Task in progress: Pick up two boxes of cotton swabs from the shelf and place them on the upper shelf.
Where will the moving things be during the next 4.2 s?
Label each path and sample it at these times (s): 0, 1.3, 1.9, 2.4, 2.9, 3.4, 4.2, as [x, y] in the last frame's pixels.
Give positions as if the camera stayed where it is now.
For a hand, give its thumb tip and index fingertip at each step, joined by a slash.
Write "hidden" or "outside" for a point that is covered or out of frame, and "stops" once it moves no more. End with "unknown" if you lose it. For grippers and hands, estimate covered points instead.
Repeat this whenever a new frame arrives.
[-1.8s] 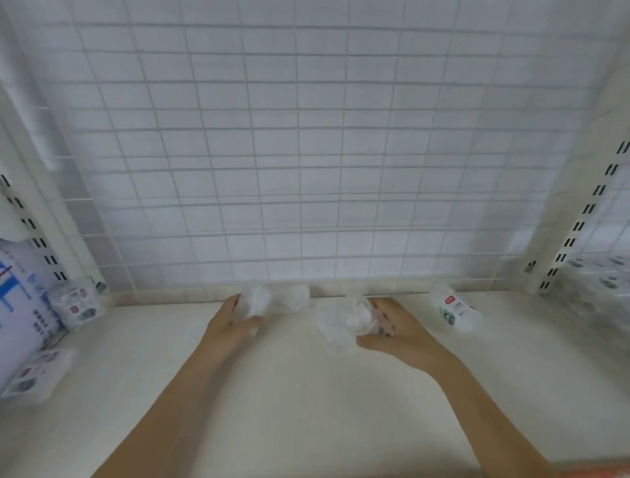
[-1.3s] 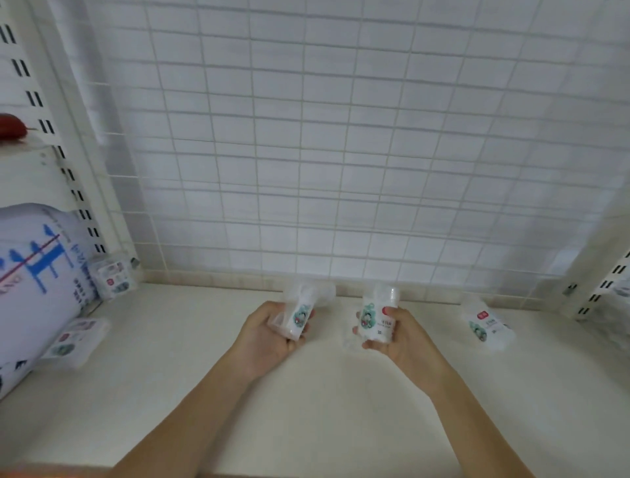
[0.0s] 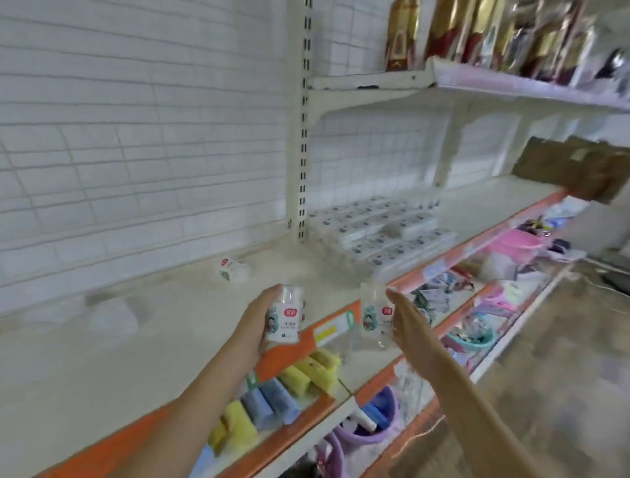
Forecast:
round cotton swab tub: [285, 315] [544, 258] [518, 207] [483, 193] [466, 198] [467, 198] [474, 193]
round cotton swab tub: [377, 313] outside [585, 198] [515, 180] [493, 187] stops
left hand: [283, 290]/[302, 301] [549, 245]/[539, 257] [509, 200]/[497, 204] [471, 191]/[458, 194] [447, 205]/[441, 197] [447, 204]/[437, 199] [451, 202]/[442, 196]
right hand: [380, 294]/[370, 292] outside [554, 202]/[540, 204] [479, 190]/[472, 190] [462, 201]/[457, 192] [459, 198]/[453, 193] [462, 199]/[451, 192]

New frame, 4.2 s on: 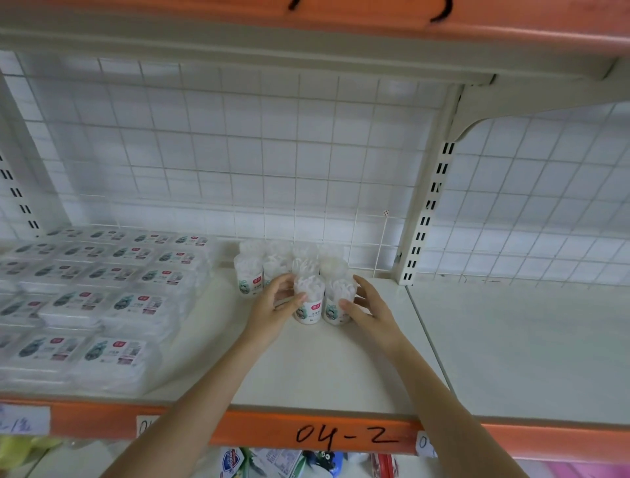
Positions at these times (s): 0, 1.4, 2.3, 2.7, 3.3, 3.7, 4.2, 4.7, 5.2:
left hand: [306, 296]/[299, 277] outside unknown
right hand: [339, 301]/[349, 276] outside unknown

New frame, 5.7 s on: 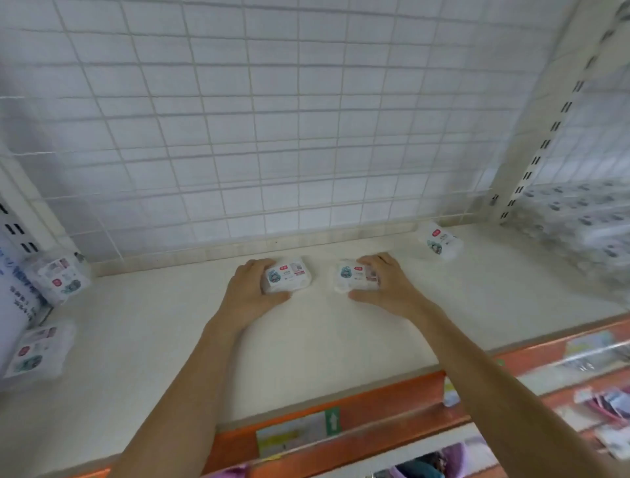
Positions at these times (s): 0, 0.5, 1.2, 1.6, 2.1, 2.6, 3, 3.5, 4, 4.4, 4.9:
flat clear cotton swab box: [286, 276] [419, 283] outside outside outside outside [619, 249] outside outside outside hidden
flat clear cotton swab box: [356, 276] [606, 357] outside outside outside outside outside outside outside outside hidden
left hand: [292, 294]/[275, 261] [439, 319]/[433, 266] outside outside outside outside [625, 264]/[615, 239] outside/[609, 232] outside outside unknown
right hand: [349, 295]/[356, 260] [583, 382]/[610, 333] outside outside outside outside outside outside outside outside outside

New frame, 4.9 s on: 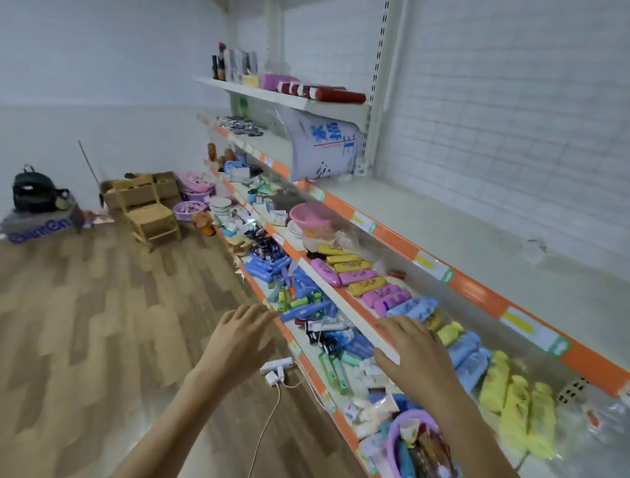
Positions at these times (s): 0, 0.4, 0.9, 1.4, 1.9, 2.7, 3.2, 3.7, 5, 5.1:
flat clear cotton swab box: hidden hidden [345, 177] [345, 177] [355, 180] [373, 184] [377, 187] [377, 191] [522, 382] [543, 408]
flat clear cotton swab box: [361, 169] [361, 169] [361, 169] [361, 169] [359, 165] [403, 199] [404, 202] [409, 202] outside outside
left hand: [271, 349]/[273, 323] [268, 289]/[272, 268] [319, 202]/[317, 201] [347, 171]/[348, 163] [346, 179]/[348, 171] [367, 188]/[377, 182] [373, 189]/[382, 185] [373, 198]/[376, 188] [491, 379]/[547, 369] [501, 407]/[572, 403]
right hand: [375, 348]/[376, 328] [345, 288]/[350, 281] [377, 199]/[380, 194] [367, 169]/[369, 159] [356, 168]/[358, 152] [405, 188]/[408, 189] [394, 201]/[409, 194] [398, 204]/[414, 196] outside outside

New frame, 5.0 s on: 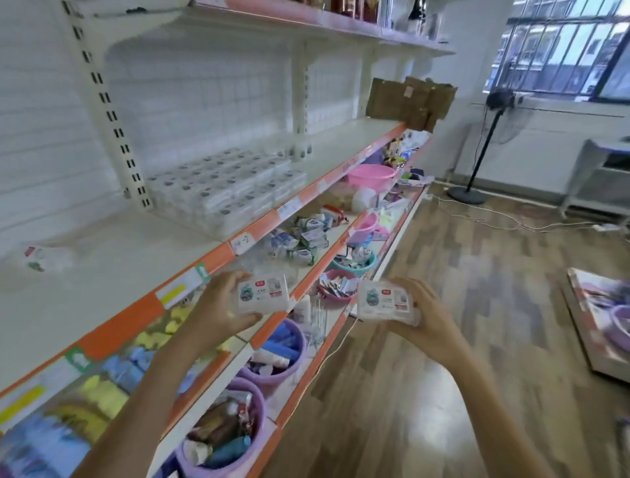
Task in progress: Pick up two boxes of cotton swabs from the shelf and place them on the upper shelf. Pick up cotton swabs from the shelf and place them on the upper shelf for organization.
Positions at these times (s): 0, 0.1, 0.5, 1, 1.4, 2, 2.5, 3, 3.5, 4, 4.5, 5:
flat clear cotton swab box: [262, 294] [286, 284] [309, 226] [279, 173] [278, 173] [273, 178] stops
flat clear cotton swab box: [387, 301] [404, 291] [396, 228] [323, 158] [297, 165] [290, 167] stops
round cotton swab tub: [47, 258] [47, 258] [47, 258] [47, 258] [47, 258] [47, 258] [47, 258] [47, 258] [47, 258] [47, 258] [51, 255] [115, 242]
left hand: [260, 316]/[251, 275] [294, 308]/[277, 268] [317, 241]/[300, 214] [290, 179]/[266, 165] [288, 178]/[269, 166] [282, 188]/[268, 172] [283, 182]/[268, 167] [237, 211]/[207, 203] [71, 342]/outside outside [0, 293]/outside [13, 296]/[18, 281]
right hand: [381, 326]/[388, 282] [399, 314]/[406, 272] [393, 245]/[396, 214] [325, 169]/[319, 148] [302, 171]/[290, 158] [300, 178]/[288, 163] [302, 177]/[289, 161] [256, 181]/[232, 179] [136, 233]/[108, 214] [18, 235]/[38, 230] [22, 246]/[34, 232] [106, 244]/[107, 226]

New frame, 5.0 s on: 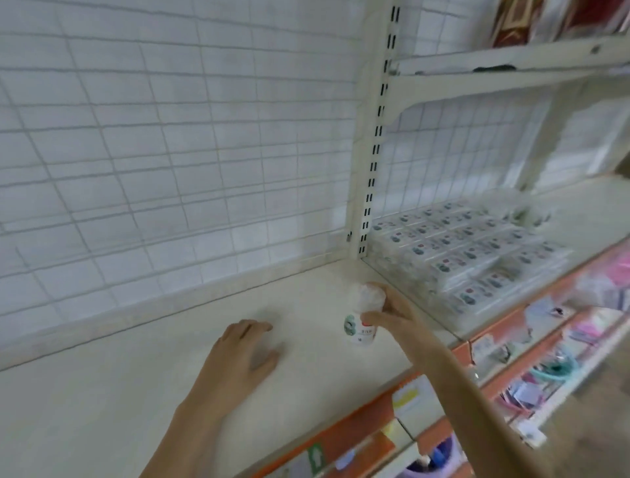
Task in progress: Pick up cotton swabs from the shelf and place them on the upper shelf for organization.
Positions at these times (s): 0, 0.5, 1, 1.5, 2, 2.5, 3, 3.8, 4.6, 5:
round cotton swab tub: [363, 315] outside outside outside [572, 204] [537, 215] [538, 219] [543, 222] [548, 224] [548, 225]
left hand: [280, 354]/[274, 325] [571, 389]/[556, 359] outside [620, 254]/[601, 234] [570, 247]/[520, 232] [588, 242]/[523, 235] [572, 247]/[521, 236] [540, 216]/[534, 207] [554, 210]/[545, 202] [552, 210]/[544, 204]
right hand: [363, 322]/[359, 294] outside outside outside [577, 198]/[562, 185] [540, 213]/[521, 202] [539, 216]/[523, 204] [556, 211]/[545, 205] [567, 209]/[559, 203] [563, 208]/[555, 202]

